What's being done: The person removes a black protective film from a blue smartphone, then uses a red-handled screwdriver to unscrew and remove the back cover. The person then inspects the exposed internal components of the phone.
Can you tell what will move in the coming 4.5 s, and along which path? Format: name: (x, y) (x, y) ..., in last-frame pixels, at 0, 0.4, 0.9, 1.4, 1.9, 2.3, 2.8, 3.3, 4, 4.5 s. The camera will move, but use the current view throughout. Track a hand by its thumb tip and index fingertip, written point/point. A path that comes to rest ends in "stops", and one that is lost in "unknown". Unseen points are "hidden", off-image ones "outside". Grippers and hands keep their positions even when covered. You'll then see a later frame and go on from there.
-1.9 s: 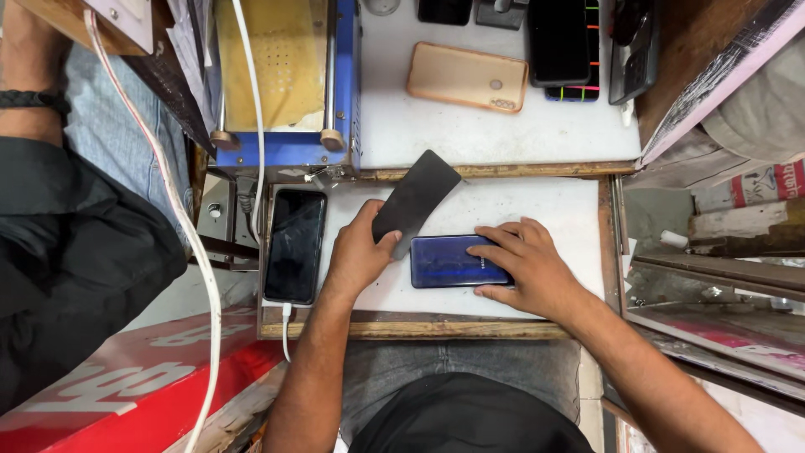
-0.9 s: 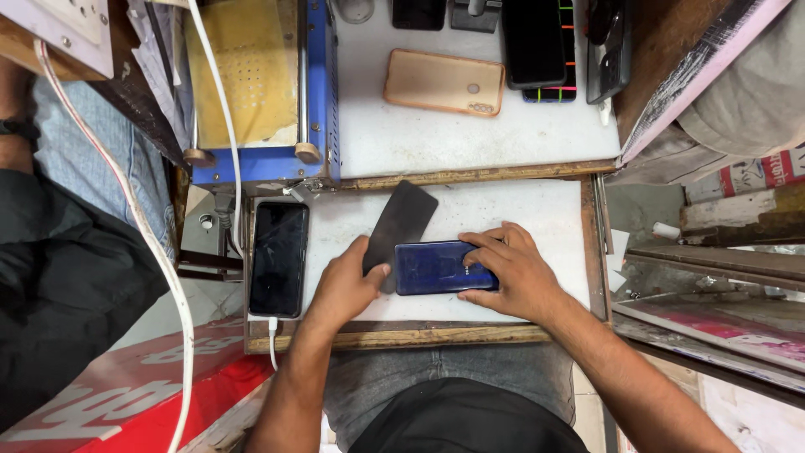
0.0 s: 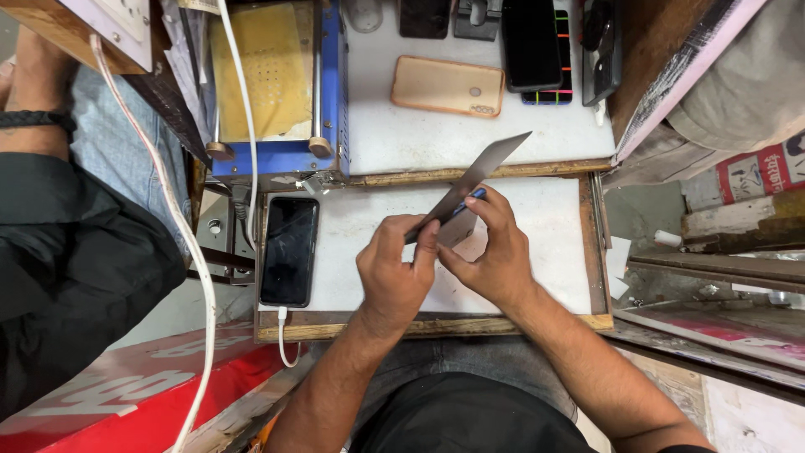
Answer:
black screen protector card: (469, 185) (419, 249) (408, 288) (422, 271) (440, 267) (406, 278) (407, 280) (413, 299) (454, 285) (440, 312)
blue Samsung smartphone: (458, 219) (465, 230) (452, 232) (442, 234) (437, 233) (440, 236) (448, 238) (445, 233) stops
blue phone back cover: (458, 216) (465, 229) (452, 231) (442, 233) (437, 231) (440, 232) (447, 237) stops
left hand: (436, 224)/(421, 220) (428, 256)/(414, 243) (425, 266)/(421, 258) (427, 275)/(419, 256) (415, 265)/(411, 259) (420, 265)/(416, 257) (415, 269)/(411, 260) (421, 276)/(416, 269) (419, 286)/(418, 269) (424, 295)/(423, 270)
right hand: (441, 246)/(473, 198) (477, 223)/(486, 222) (466, 228)/(472, 225) (454, 228)/(461, 228) (455, 225)/(460, 221) (455, 225)/(461, 222) (464, 226)/(466, 223) stops

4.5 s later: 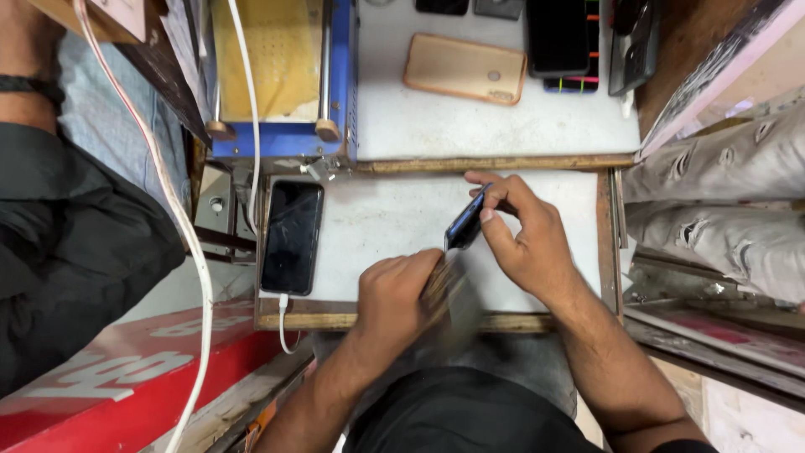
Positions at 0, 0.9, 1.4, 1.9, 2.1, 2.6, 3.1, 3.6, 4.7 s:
black screen protector card: (450, 302) (472, 260) (386, 231) (428, 220) (476, 210) (497, 208) (486, 213) (481, 237) (410, 213)
blue Samsung smartphone: (467, 219) (492, 202) (509, 215) (489, 211) (489, 208) (491, 211) (487, 207) (486, 208) (527, 222)
blue phone back cover: (465, 218) (491, 201) (509, 215) (489, 209) (490, 207) (491, 210) (487, 205) (487, 207) (527, 222)
left hand: (434, 283)/(434, 257) (443, 265)/(444, 252) (425, 235)/(424, 232) (437, 233)/(430, 222) (449, 228)/(445, 219) (449, 227)/(447, 219) (437, 231)/(438, 223) (431, 241)/(440, 225) (437, 254)/(434, 249)
right hand: (483, 211)/(486, 208) (497, 211)/(523, 183) (562, 188)/(541, 182) (542, 198)/(527, 198) (531, 197)/(523, 196) (526, 203)/(520, 191) (525, 201)/(520, 199) (520, 196)/(521, 204) (535, 176)/(518, 160)

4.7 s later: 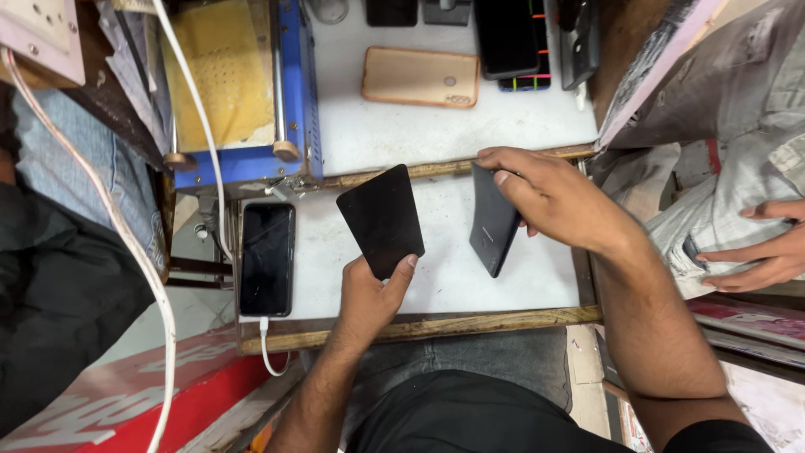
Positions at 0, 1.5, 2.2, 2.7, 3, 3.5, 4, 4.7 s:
black screen protector card: (384, 221) (459, 184) (338, 221) (383, 244) (384, 167) (372, 200) (371, 207) (368, 193)
blue Samsung smartphone: (494, 219) (470, 212) (443, 208) (441, 238) (435, 205) stops
blue phone back cover: (494, 219) (470, 212) (443, 205) (441, 238) (435, 205) stops
left hand: (414, 259)/(411, 255) (451, 225)/(443, 224) (391, 249)/(394, 241) (417, 260)/(419, 250) (406, 210)/(406, 205) (398, 239)/(393, 236) (398, 245)/(393, 240) (402, 236)/(401, 238)
right hand: (496, 174)/(479, 159) (472, 185)/(482, 185) (494, 224)/(508, 216) (468, 297)/(479, 268) (443, 275)/(440, 246) (415, 266)/(427, 211) (420, 267)/(429, 217) (421, 268)/(427, 219)

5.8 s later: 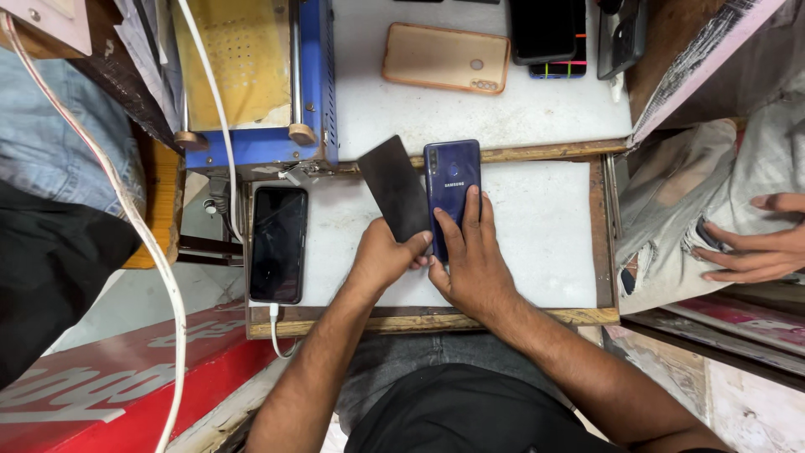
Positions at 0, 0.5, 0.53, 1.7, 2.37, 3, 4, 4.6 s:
black screen protector card: (396, 191) (392, 176) (391, 173) (393, 175) (401, 185) (369, 222) (448, 312) (412, 312)
blue Samsung smartphone: (454, 199) (453, 198) (454, 197) (454, 198) (454, 204) (452, 228) (441, 241) (444, 247)
blue phone back cover: (454, 199) (453, 198) (454, 197) (454, 198) (456, 204) (456, 224) (446, 230) (452, 229)
left hand: (427, 230)/(427, 231) (424, 223)/(422, 225) (423, 221)/(422, 223) (429, 220)/(429, 224) (436, 227)/(436, 232) (412, 253)/(416, 251) (428, 262)/(430, 246) (386, 264)/(379, 248)
right hand: (433, 260)/(442, 208) (435, 259)/(443, 208) (435, 259)/(443, 208) (448, 263)/(447, 211) (446, 263)/(454, 209) (479, 257)/(455, 224) (468, 261)/(450, 237) (479, 248)/(462, 230)

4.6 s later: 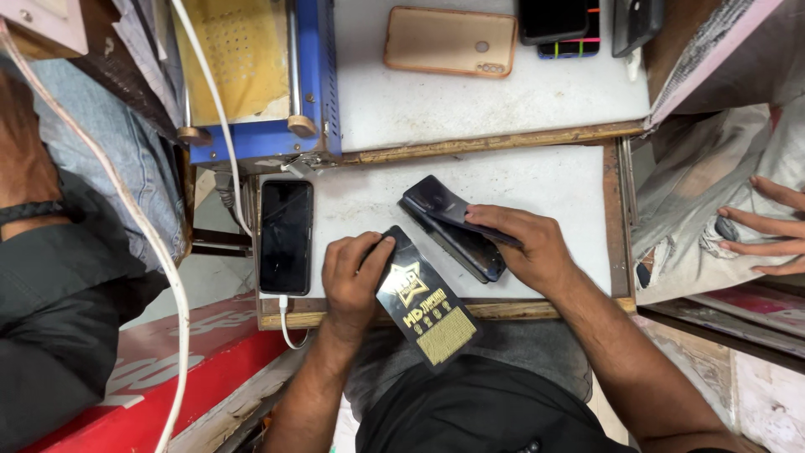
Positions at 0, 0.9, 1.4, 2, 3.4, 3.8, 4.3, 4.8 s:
black screen protector card: (419, 299) (365, 93) (374, 87) stops
blue Samsung smartphone: (453, 234) (451, 232) (447, 239) (429, 235) (447, 231) (445, 233) (405, 212) (400, 221)
blue phone back cover: (460, 215) (456, 222) (454, 219) (501, 191) (541, 154) stops
left hand: (394, 252)/(386, 236) (405, 149)/(399, 147) (439, 241)/(378, 198) (411, 236)/(372, 185) (432, 236)/(416, 201) (429, 241)/(416, 201) (385, 212)/(380, 182) (380, 220)/(378, 191)
right hand: (489, 235)/(470, 216) (478, 246)/(469, 227) (476, 243)/(467, 220) (534, 203)/(511, 191) (505, 222)/(504, 183) (469, 164)/(475, 105) (503, 164)/(470, 157) (470, 240)/(469, 227)

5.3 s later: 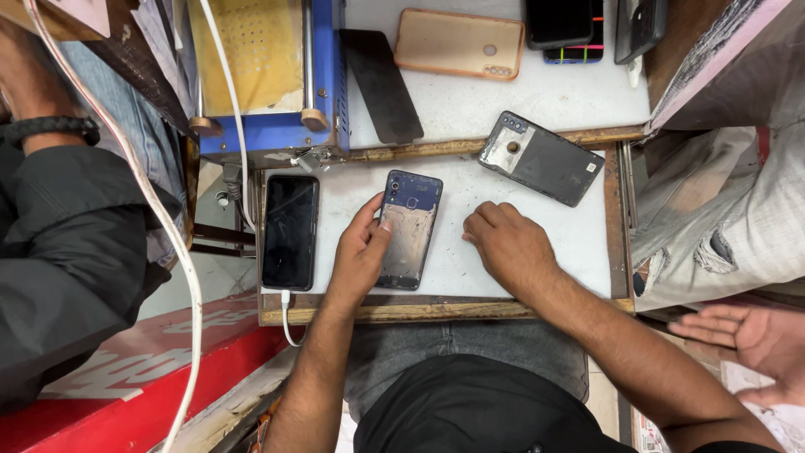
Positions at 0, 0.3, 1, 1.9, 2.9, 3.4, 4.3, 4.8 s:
blue Samsung smartphone: (405, 230) (415, 235) (415, 232) (468, 237) stops
blue phone back cover: (542, 159) (541, 159) (535, 143) (524, 85) (478, 98) (463, 58) stops
dark grey phone with ring case: (640, 20) (640, 20) (640, 20) (640, 20) (640, 20) (640, 20) outside outside
left hand: (390, 226)/(389, 196) (397, 228)/(399, 200) (397, 225)/(398, 197) (465, 220)/(492, 211) (458, 276)/(458, 236) stops
right hand: (471, 235)/(477, 228) (548, 164)/(560, 158) (558, 125)/(567, 124) (451, 119)/(450, 114) (462, 125)/(459, 94) (446, 72)/(443, 41) (547, 31)/(520, 11) unknown

